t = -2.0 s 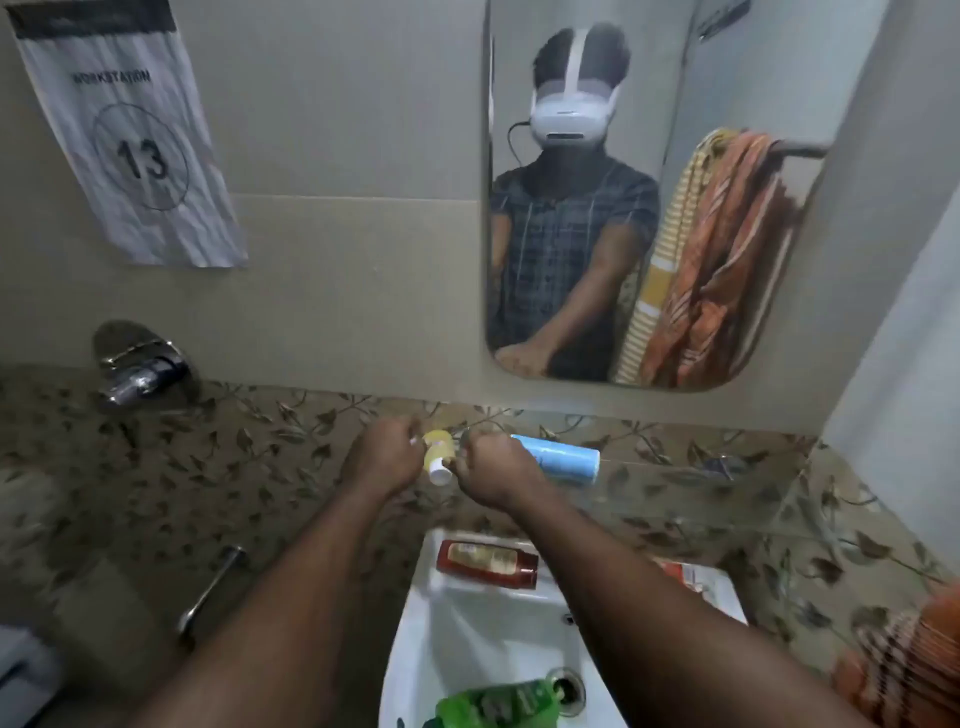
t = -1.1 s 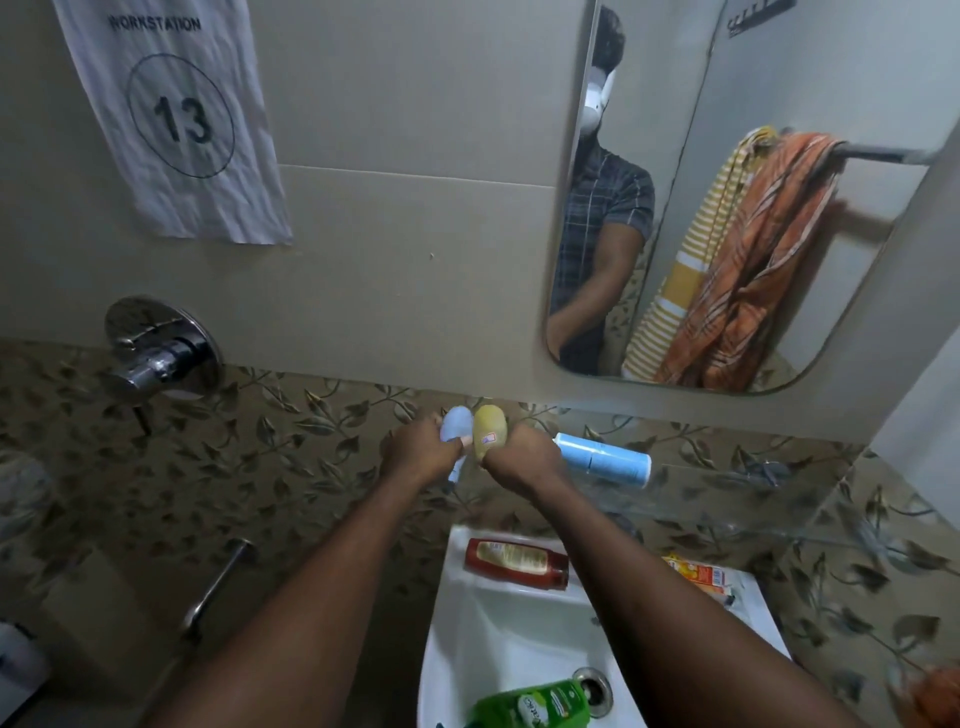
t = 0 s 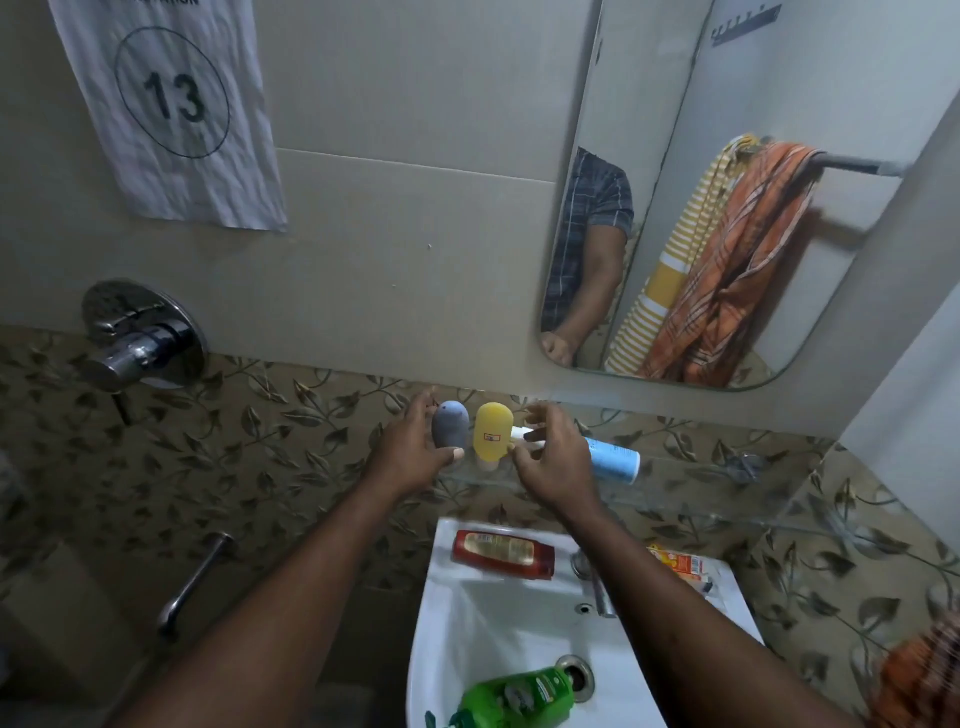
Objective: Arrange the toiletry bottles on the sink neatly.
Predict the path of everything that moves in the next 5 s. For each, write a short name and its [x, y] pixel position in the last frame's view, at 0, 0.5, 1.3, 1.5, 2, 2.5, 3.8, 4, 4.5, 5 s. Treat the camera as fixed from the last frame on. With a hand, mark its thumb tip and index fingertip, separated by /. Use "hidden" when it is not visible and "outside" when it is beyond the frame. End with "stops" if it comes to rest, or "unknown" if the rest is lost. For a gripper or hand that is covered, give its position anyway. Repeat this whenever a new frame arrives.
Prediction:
blue bottle with white pump: [597, 456] [572, 450] [605, 438] [601, 435] [594, 431] [592, 427] [555, 425] stops
green pump shampoo bottle: [511, 701] [511, 701] [511, 701] [511, 701] [511, 701] [511, 701] [500, 714] [506, 717] [604, 625] [739, 470]
left hand: [460, 453]/[430, 388] [496, 435]/[477, 359] [578, 473]/[577, 436] [588, 473]/[583, 434] [589, 474]/[578, 433] [583, 466]/[569, 441] outside/[481, 699] outside/[487, 701] [602, 619]/[577, 575] [720, 520]/[708, 468]
right hand: [515, 449]/[527, 417] [568, 467]/[576, 437] [595, 450]/[604, 421] [591, 463]/[601, 427] [583, 465]/[593, 427] [573, 459]/[592, 425] outside/[497, 680] outside/[509, 681] [590, 632]/[602, 591] [711, 484]/[746, 437]

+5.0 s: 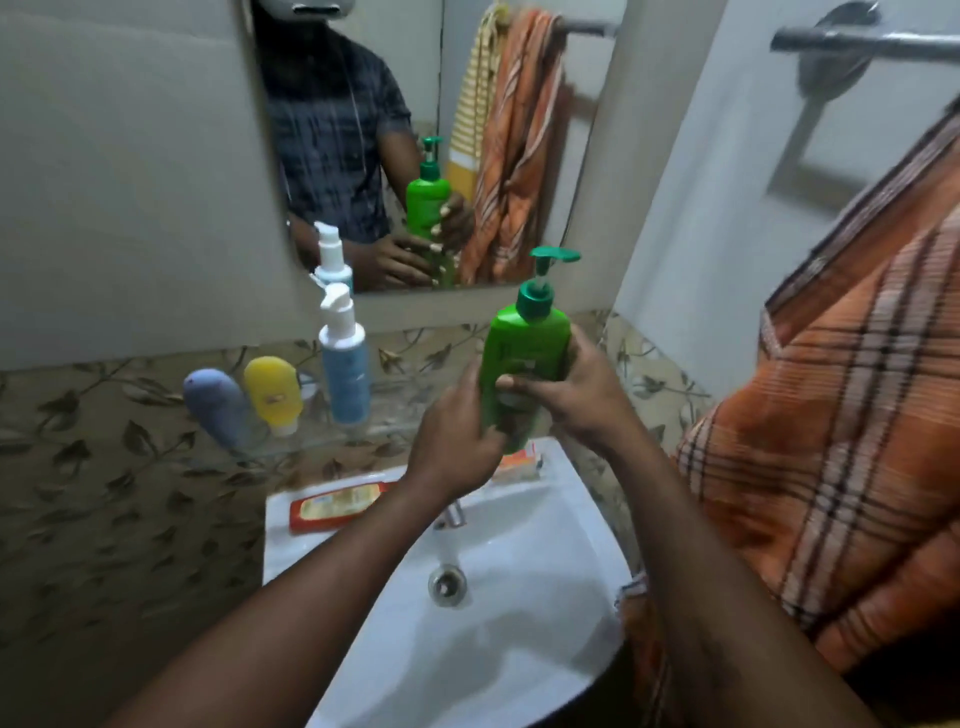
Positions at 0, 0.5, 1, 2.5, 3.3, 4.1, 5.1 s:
green pump shampoo bottle: [523, 365] [553, 318] [554, 316] [558, 313] [558, 313] [550, 326] [555, 324]
red conditioner bottle: [342, 506] [342, 506] [342, 506] [336, 518] [585, 373] [600, 332] [600, 333]
left hand: [516, 416]/[500, 370] [543, 357]/[524, 330] [542, 359]/[522, 332] [322, 525]/[290, 497] [589, 387]/[573, 365] [552, 375]/[535, 346] [553, 379]/[515, 335]
right hand: [500, 386]/[522, 332] [541, 347]/[557, 321] [546, 357]/[558, 341] [379, 545]/[379, 509] [572, 423]/[580, 382] [579, 362]/[602, 321] [608, 351]/[649, 322]

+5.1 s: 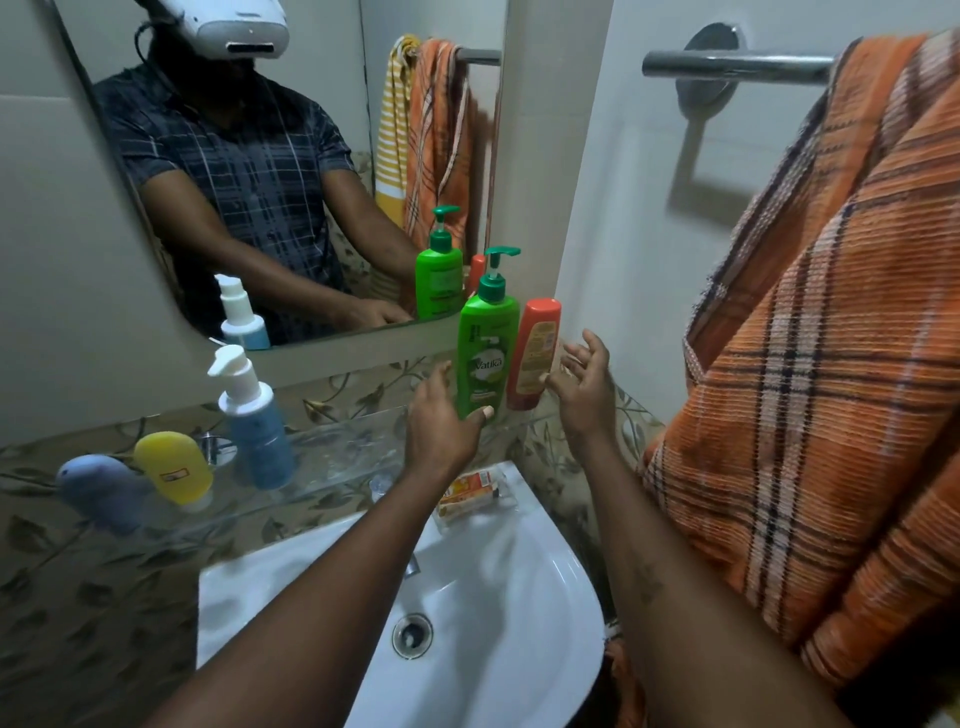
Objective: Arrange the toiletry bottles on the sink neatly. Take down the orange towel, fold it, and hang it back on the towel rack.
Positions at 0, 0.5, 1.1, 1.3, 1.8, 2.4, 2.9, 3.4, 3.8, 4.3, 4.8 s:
orange plaid towel: [825, 375] [825, 375] [828, 502] [807, 526] [835, 510] [769, 566] outside outside outside outside outside
left hand: [490, 408]/[447, 366] [570, 394]/[573, 395] [823, 349]/[796, 325] [798, 393]/[781, 367] [918, 494]/[851, 378] outside outside outside outside outside outside
right hand: [541, 373]/[581, 339] [573, 420]/[584, 393] [884, 425]/outside [865, 323]/[896, 350] [693, 582]/[673, 538] [744, 690]/[737, 648] outside outside outside outside outside

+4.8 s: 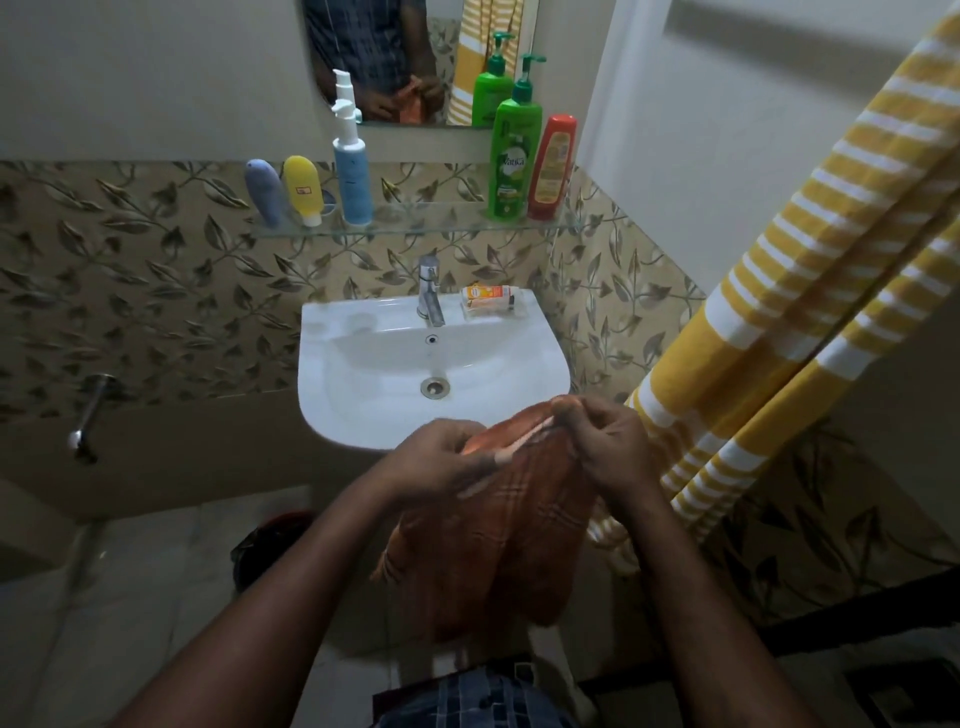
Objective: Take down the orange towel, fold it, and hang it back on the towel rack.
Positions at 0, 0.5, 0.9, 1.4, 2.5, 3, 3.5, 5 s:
orange plaid towel: [495, 525] [473, 546] [515, 544] [513, 528] [475, 560] [479, 558] [489, 549] [465, 542]
left hand: [513, 452]/[490, 465] [494, 423]/[489, 419] [421, 463]/[432, 465] [492, 481]/[497, 482] [437, 426]/[455, 427] [472, 447]/[492, 444] [520, 444]/[516, 447] [481, 431]/[479, 432]
right hand: [554, 394]/[554, 424] [482, 449]/[494, 454] [576, 393]/[571, 417] [543, 403]/[537, 424] [476, 480]/[490, 480] [474, 445]/[485, 444] [532, 393]/[538, 412] [500, 438]/[506, 450]

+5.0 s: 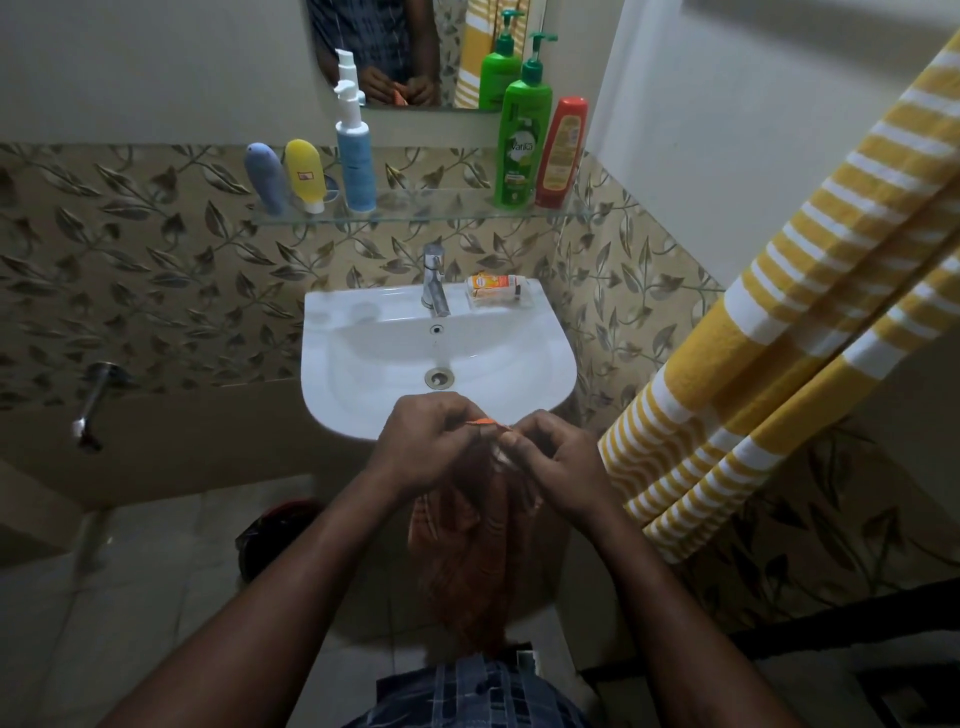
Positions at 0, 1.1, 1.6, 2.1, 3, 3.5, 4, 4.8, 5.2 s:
orange plaid towel: [473, 537] [483, 541] [480, 535] [480, 525] [476, 518] [470, 529] [465, 532] [492, 517] [501, 531]
left hand: [489, 425]/[488, 425] [509, 472]/[504, 443] [472, 423]/[470, 426] [469, 408]/[454, 434] [453, 421]/[456, 418] [481, 411]/[471, 416] [483, 416]/[479, 426] [495, 431]/[494, 422] [476, 403]/[479, 407]
right hand: [509, 432]/[515, 444] [506, 435]/[510, 443] [505, 467]/[513, 474] [496, 455]/[509, 457] [523, 448]/[529, 456] [508, 449]/[520, 455] [494, 452]/[501, 452] [514, 408]/[521, 413] [513, 439]/[526, 439]

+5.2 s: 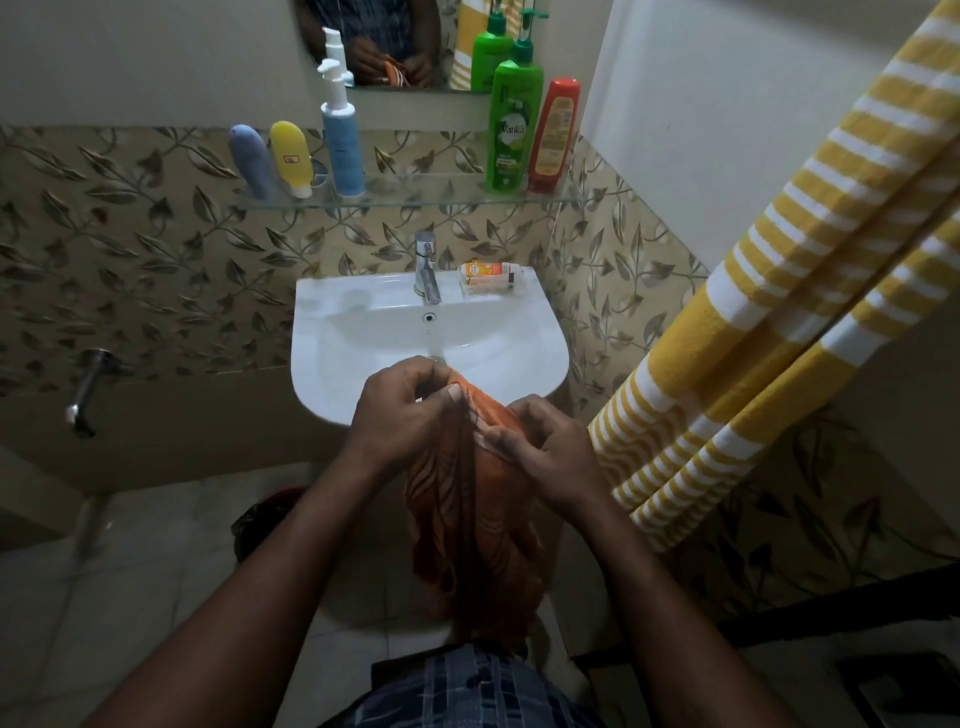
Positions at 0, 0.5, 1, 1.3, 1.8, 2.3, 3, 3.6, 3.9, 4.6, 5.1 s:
orange plaid towel: [477, 518] [470, 526] [465, 500] [471, 526] [479, 540] [471, 538] [479, 549] [477, 527] [463, 515] [458, 519] [471, 515]
left hand: [454, 390]/[457, 394] [491, 442]/[491, 427] [426, 410]/[427, 416] [489, 428]/[481, 421] [486, 433]/[484, 429] [489, 442]/[488, 437] [491, 434]/[487, 418] [488, 420]/[487, 408] [483, 416]/[479, 397] [479, 406]/[465, 397] [475, 404]/[469, 397]
right hand: [490, 427]/[506, 426] [487, 408]/[492, 416] [545, 413]/[537, 413] [498, 405]/[489, 403] [490, 418]/[502, 415] [507, 428]/[510, 430] [503, 428]/[505, 428] [494, 415]/[506, 414] [500, 409]/[506, 411] [486, 405]/[504, 405] [488, 405]/[501, 406]

